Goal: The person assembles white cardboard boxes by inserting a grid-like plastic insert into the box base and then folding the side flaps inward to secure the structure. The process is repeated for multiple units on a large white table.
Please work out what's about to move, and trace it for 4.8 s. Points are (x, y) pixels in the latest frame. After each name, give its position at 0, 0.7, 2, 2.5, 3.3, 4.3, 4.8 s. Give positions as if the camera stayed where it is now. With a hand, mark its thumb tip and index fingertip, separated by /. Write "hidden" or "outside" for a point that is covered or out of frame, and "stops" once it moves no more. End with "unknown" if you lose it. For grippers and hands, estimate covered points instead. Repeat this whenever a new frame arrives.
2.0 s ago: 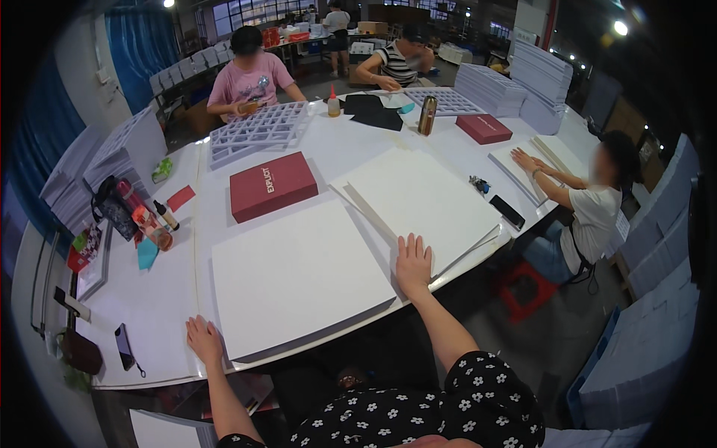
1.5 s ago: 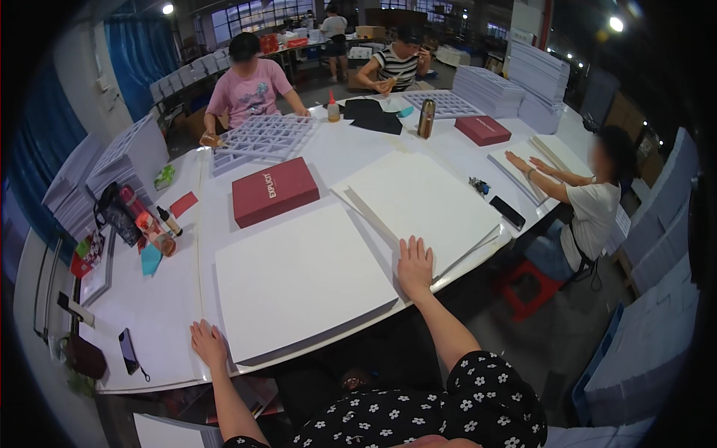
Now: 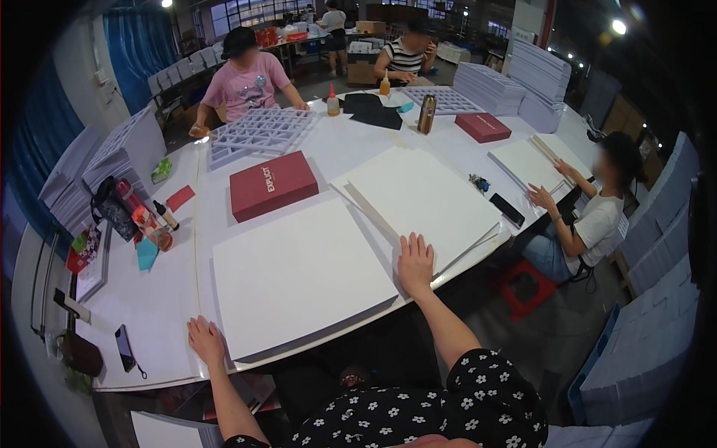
pale lavender grid insert: (262, 130) (262, 130) (262, 130) (262, 130) (260, 182) (241, 242) (261, 283)

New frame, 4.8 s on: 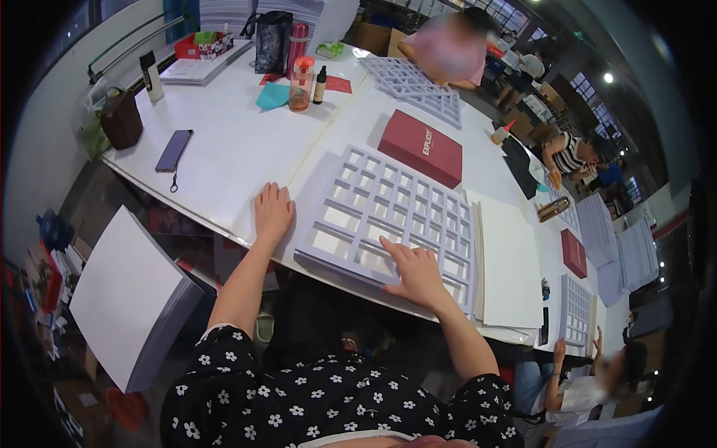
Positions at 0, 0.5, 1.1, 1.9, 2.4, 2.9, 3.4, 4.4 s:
white cardboard sheet: (509, 264) (509, 264) (509, 264) (516, 268) (516, 268) (513, 267) (524, 257) (503, 241)
left hand: (291, 203)/(284, 189) (274, 210)/(274, 201) (294, 253)/(289, 232) (252, 223)/(246, 210) (275, 219)/(276, 224) (253, 228)/(255, 234) (263, 224)/(266, 242) (284, 215)/(301, 213)
right hand: (388, 289)/(385, 241) (446, 298)/(472, 276) (437, 325)/(457, 308) (474, 314)/(484, 315) (485, 313)/(485, 315) (483, 314)/(485, 317) (528, 320)/(528, 323) (503, 319)/(502, 313)

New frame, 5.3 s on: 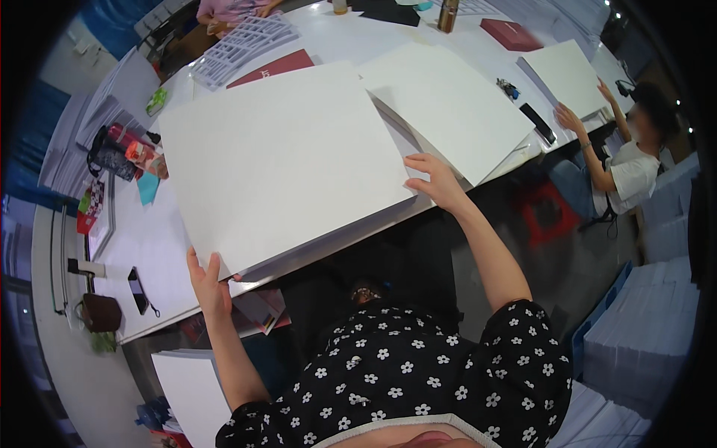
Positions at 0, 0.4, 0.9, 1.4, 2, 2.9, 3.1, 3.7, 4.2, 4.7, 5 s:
white cardboard sheet: (286, 162) (288, 166) (288, 166) (287, 169) (291, 176) (293, 179) (294, 180) (306, 177) stops
left hand: (214, 252)/(201, 237) (215, 253)/(202, 239) (217, 252)/(205, 238) (221, 251)/(210, 238) (228, 254)/(213, 239) (230, 256)/(222, 236) (231, 257)/(223, 238) (230, 261)/(222, 242) (226, 262)/(216, 242) unknown
right hand: (407, 184)/(404, 161) (405, 187)/(401, 164) (407, 188)/(406, 165) (384, 237)/(373, 208) (386, 234)/(372, 210) (390, 227)/(375, 208) (390, 227)/(374, 208) (382, 239)/(372, 211) (363, 201)/(380, 175) (341, 115)/(352, 113) (344, 112)/(349, 111)

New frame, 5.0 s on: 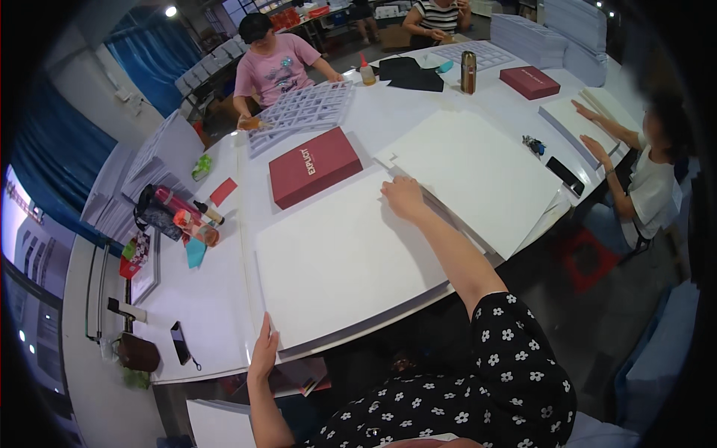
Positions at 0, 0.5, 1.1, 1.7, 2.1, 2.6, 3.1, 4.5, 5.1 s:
white cardboard sheet: (345, 255) (349, 252) (330, 261) (320, 270) (323, 266) (338, 256) stops
left hand: (276, 333)/(267, 314) (279, 331)/(270, 308) (290, 332)/(283, 310) (292, 329)/(283, 309) (285, 327)/(276, 308) (275, 321)/(277, 308) (254, 317)/(240, 312) (264, 317)/(250, 311) (265, 317)/(251, 311)
right hand: (383, 191)/(388, 190) (381, 188)/(384, 173) (328, 219)/(334, 192) (282, 270)/(270, 249) (347, 346)/(321, 320) (447, 225)/(443, 220) (440, 235)/(439, 223) (451, 234)/(449, 227) (450, 234)/(450, 228)

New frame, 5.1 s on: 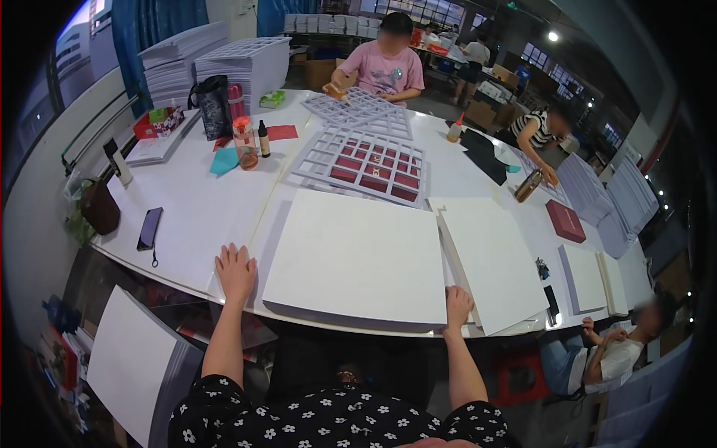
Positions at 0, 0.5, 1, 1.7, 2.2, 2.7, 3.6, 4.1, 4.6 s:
right hand: (448, 293)/(450, 289) (448, 295)/(450, 289) (448, 295)/(449, 289) (449, 294)/(451, 289) (449, 293)/(451, 289) (449, 293)/(453, 288) (471, 262)/(476, 253) (364, 197)/(363, 163) (364, 189)/(355, 154)

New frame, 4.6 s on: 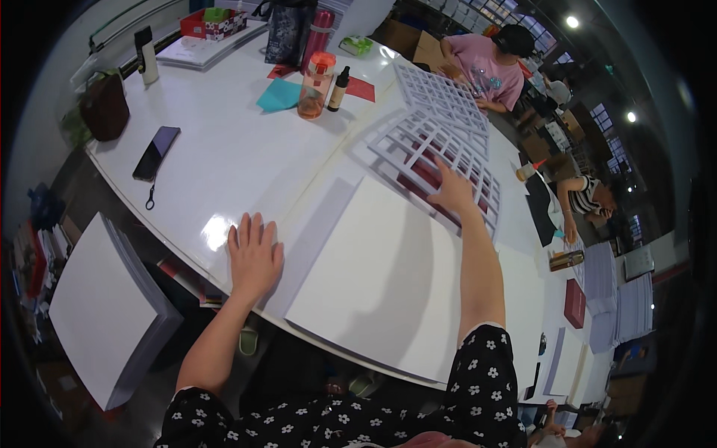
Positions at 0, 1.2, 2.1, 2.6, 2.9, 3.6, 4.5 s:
pale lavender grid insert: (441, 168) (407, 275) (412, 277) stops
left hand: (278, 247)/(269, 225) (264, 266)/(269, 255) (287, 307)/(283, 290) (289, 312)/(281, 296) (252, 268)/(246, 247) (246, 257)/(241, 239) (242, 255)/(238, 237)
right hand: (431, 200)/(439, 157) (431, 358)/(463, 334) (433, 379)/(453, 372) (435, 380)/(448, 373) (468, 366)/(466, 361) (467, 368)/(478, 367) (486, 382)/(486, 385)

